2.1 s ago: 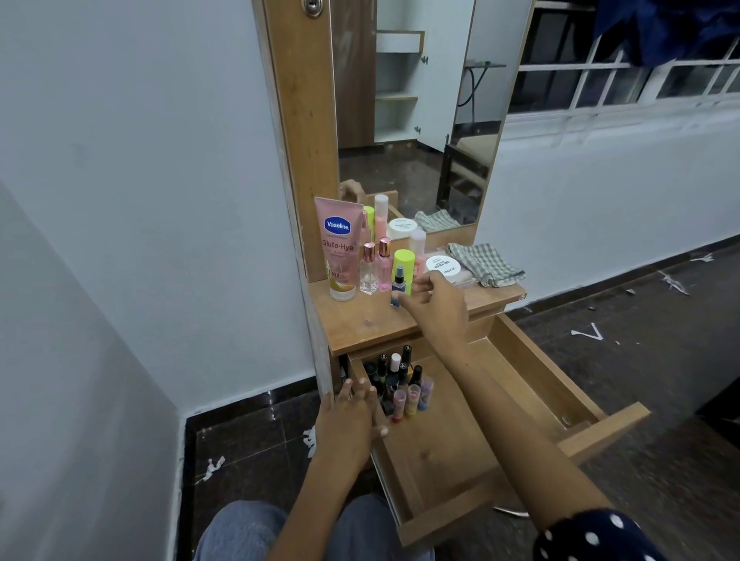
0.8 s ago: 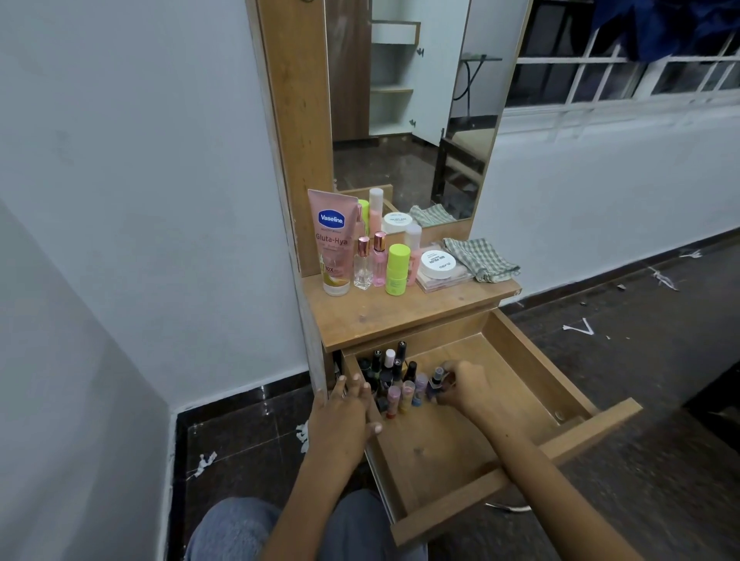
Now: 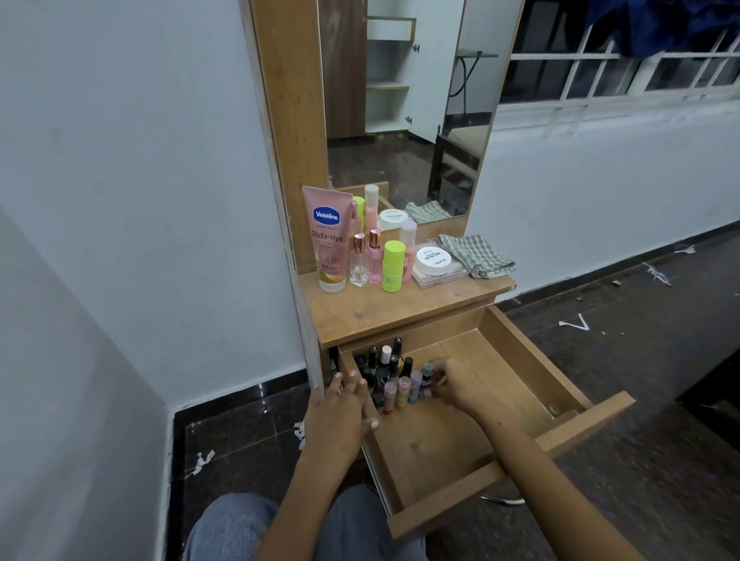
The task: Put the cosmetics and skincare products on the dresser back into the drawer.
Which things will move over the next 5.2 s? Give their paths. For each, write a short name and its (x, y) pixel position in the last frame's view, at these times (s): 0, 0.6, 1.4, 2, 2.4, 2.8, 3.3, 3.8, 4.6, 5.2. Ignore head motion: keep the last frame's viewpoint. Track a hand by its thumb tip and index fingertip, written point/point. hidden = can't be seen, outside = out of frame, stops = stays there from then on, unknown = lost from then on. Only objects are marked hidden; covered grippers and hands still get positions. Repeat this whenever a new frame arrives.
clear perfume bottle with rose-gold cap: (358, 261) (358, 261) (357, 263) (382, 295) (411, 392) (395, 416) stops
lime green deodorant stick: (393, 266) (393, 266) (393, 266) (393, 266) (393, 266) (393, 266) (393, 266) (393, 266) (357, 286) (351, 289)
right hand: (430, 390)/(428, 381) (460, 379)/(440, 364) (358, 265)/(357, 239) (384, 297)/(387, 284) (412, 390)/(414, 370) (394, 412)/(392, 395) (404, 416)/(391, 388) (389, 294)/(403, 275) (350, 294)/(372, 276) (363, 267)/(383, 270)

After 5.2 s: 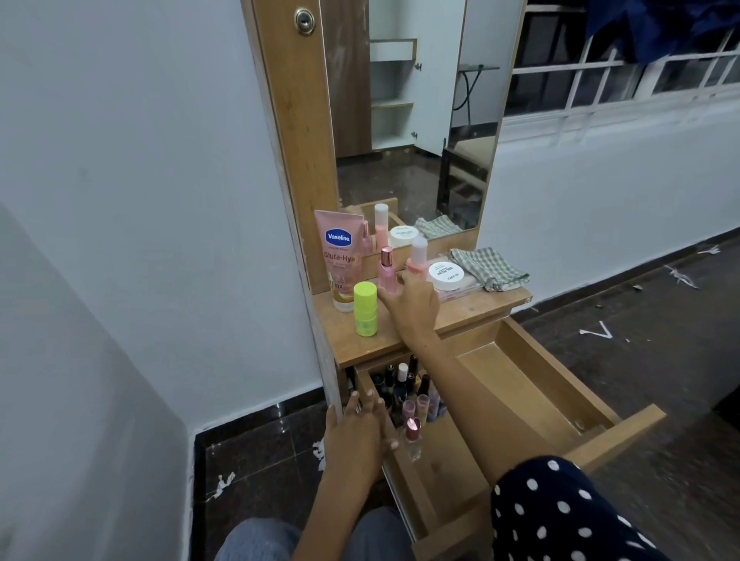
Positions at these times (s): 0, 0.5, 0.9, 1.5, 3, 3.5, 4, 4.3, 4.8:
pink perfume bottle with metallic cap: (387, 274) (407, 308) (447, 407) (448, 445) (434, 435) stops
lime green deodorant stick: (365, 309) (365, 309) (365, 309) (365, 309) (365, 309) (383, 313) (485, 398) (459, 417) (456, 421)
right hand: (376, 286)/(396, 288) (409, 317)/(416, 308) (446, 422)/(451, 412) (441, 440)/(453, 435) (387, 310)/(392, 291) (369, 323)/(386, 299) (481, 427)/(489, 398) (459, 436)/(457, 406) (458, 444)/(457, 413)

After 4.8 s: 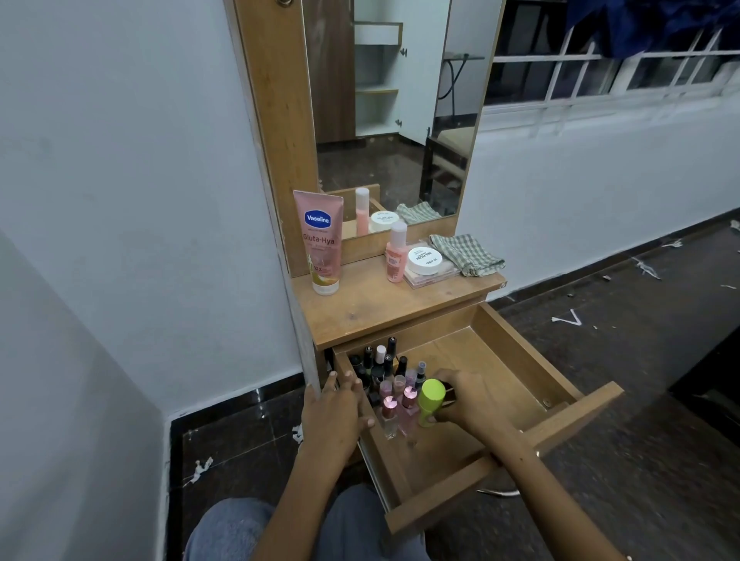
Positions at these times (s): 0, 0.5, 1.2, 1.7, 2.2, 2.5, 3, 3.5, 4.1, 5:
pink bottle with frosted white cap: (395, 252) (395, 252) (387, 255) (447, 369) (436, 450) (434, 454) (435, 460) stops
round white jar: (424, 260) (424, 260) (424, 260) (424, 260) (424, 260) (424, 260) (424, 260) (419, 256) (369, 286) (364, 297)
clear rectangular cosmetic case: (430, 273) (430, 273) (430, 273) (430, 273) (430, 273) (430, 273) (430, 273) (430, 273) (430, 273) (411, 252)
left hand: (371, 411)/(359, 367) (371, 410)/(358, 368) (370, 410)/(357, 365) (371, 412)/(356, 368) (371, 411)/(357, 369) (371, 411)/(358, 368) (370, 412)/(360, 382) stops
right hand: (432, 421)/(432, 392) (435, 346)/(435, 329) (380, 254)/(394, 241) (463, 362)/(461, 333) (473, 437)/(457, 421) (470, 438)/(458, 421) (460, 392)/(460, 381) (404, 268)/(418, 254) (357, 293)/(373, 283) (395, 271)/(435, 251)

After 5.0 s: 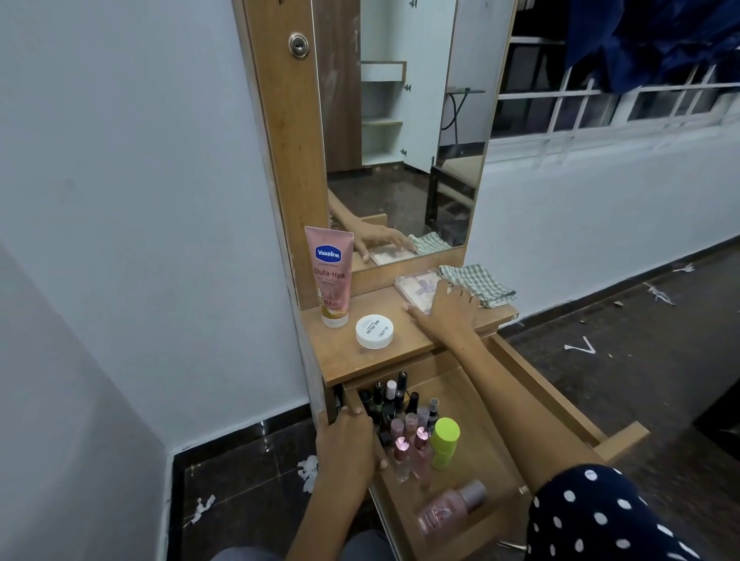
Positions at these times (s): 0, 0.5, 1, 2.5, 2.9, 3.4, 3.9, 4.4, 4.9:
clear rectangular cosmetic case: (423, 291) (425, 294) (423, 308) (445, 335) (501, 390) (473, 397) (483, 394) (488, 387) (489, 387)
right hand: (404, 303)/(445, 282) (410, 307)/(434, 304) (406, 328)/(434, 317) (424, 355)/(457, 325) (484, 410)/(512, 376) (454, 414)/(488, 376) (467, 417)/(453, 403) (473, 403)/(451, 384) (472, 405)/(453, 389)

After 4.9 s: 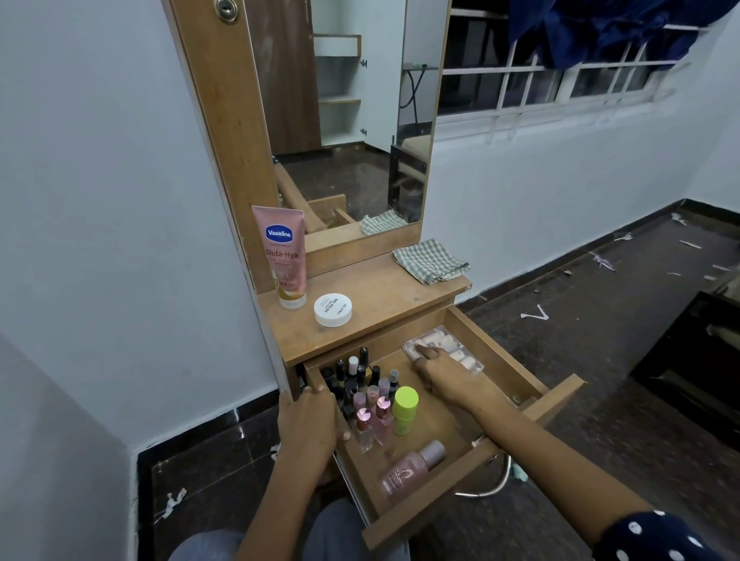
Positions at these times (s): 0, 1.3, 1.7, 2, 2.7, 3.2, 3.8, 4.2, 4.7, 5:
round white jar: (333, 309) (456, 358) (471, 403) (469, 393) (473, 401) stops
pink Vaseline lotion tube: (283, 256) (283, 256) (283, 256) (283, 256) (283, 256) (284, 254) (367, 279) (439, 351) (421, 380) (418, 383)
left hand: (347, 423)/(333, 399) (345, 422)/(330, 395) (348, 422)/(333, 397) (348, 423)/(333, 399) (343, 423)/(324, 388) (343, 420)/(325, 386) (344, 422)/(329, 396) (345, 421)/(331, 398) (345, 422)/(330, 393) (346, 421)/(329, 392)
right hand: (432, 372)/(414, 359) (447, 363)/(465, 356) (462, 391)/(474, 381) (461, 398)/(466, 387) (320, 299)/(338, 284) (278, 275)/(307, 259) (367, 299)/(378, 278) (445, 364)/(448, 345) (439, 400)/(415, 378) (463, 428)/(415, 375)

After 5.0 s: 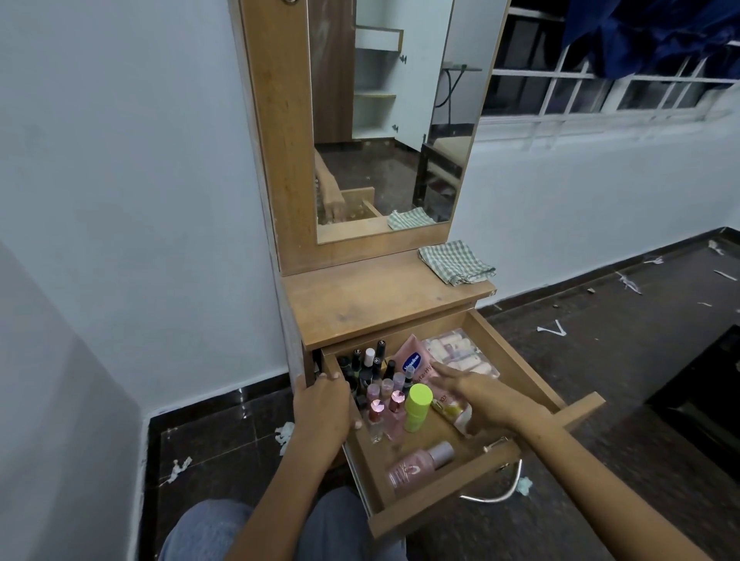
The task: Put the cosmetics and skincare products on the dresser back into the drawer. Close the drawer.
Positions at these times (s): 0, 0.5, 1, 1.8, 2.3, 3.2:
wooden drawer: (445, 407) (445, 407) (445, 407) (445, 407) (455, 435) (419, 360)
left hand: (358, 411)/(343, 382) (357, 413)/(344, 385) (357, 414)/(345, 382) (355, 406)/(348, 384) (490, 554)/(490, 488) (415, 451)/(411, 401)
right hand: (472, 434)/(429, 375) (465, 432)/(435, 389) (462, 427)/(437, 389) (468, 387)/(450, 363) (519, 547)/(522, 478) (421, 482)/(428, 421)

